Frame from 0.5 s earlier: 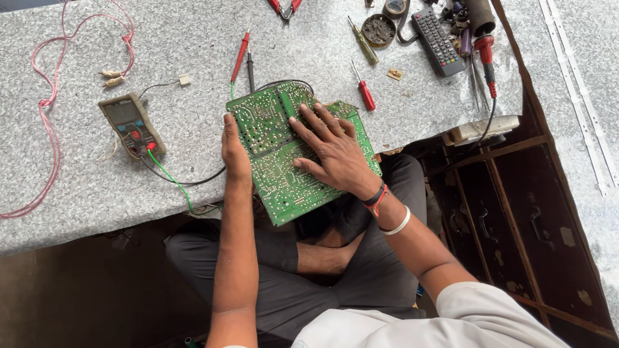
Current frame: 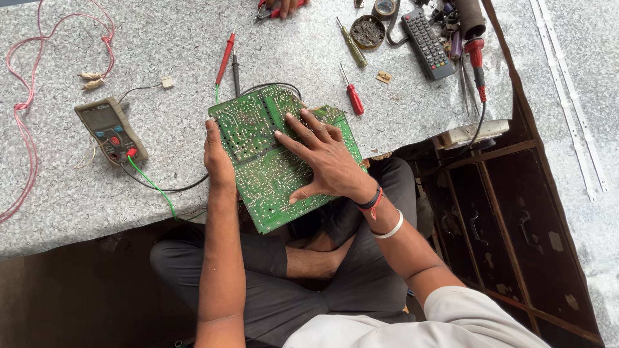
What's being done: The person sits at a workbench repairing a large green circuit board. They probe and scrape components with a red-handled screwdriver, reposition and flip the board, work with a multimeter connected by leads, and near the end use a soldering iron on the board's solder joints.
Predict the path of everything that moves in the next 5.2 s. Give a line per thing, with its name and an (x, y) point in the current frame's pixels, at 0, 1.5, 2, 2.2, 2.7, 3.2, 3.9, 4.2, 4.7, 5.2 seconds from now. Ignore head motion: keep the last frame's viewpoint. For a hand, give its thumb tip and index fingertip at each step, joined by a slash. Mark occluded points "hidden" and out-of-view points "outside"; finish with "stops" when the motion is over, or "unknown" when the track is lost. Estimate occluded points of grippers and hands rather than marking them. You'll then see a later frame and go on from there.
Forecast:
large green circuit board: (283, 158) (286, 158) (281, 161) (282, 159) (288, 155) (290, 157) (334, 124) (332, 89) (330, 82) (337, 81)
red-handled soldering iron: (474, 52) (474, 52) (487, 59) (492, 62) (505, 70) (395, 32) (444, 61) (408, 52) outside (372, 17)
left hand: (205, 119)/(230, 108) (203, 117)/(227, 103) (198, 122)/(229, 111) (201, 124)/(233, 112) (205, 119)/(234, 108) (209, 114)/(233, 103) (258, 70)/(284, 64) (244, 34)/(277, 24) (265, 44)/(280, 39) (280, 87)/(293, 64)
right hand: (291, 210)/(278, 133) (355, 164)/(344, 144) unknown

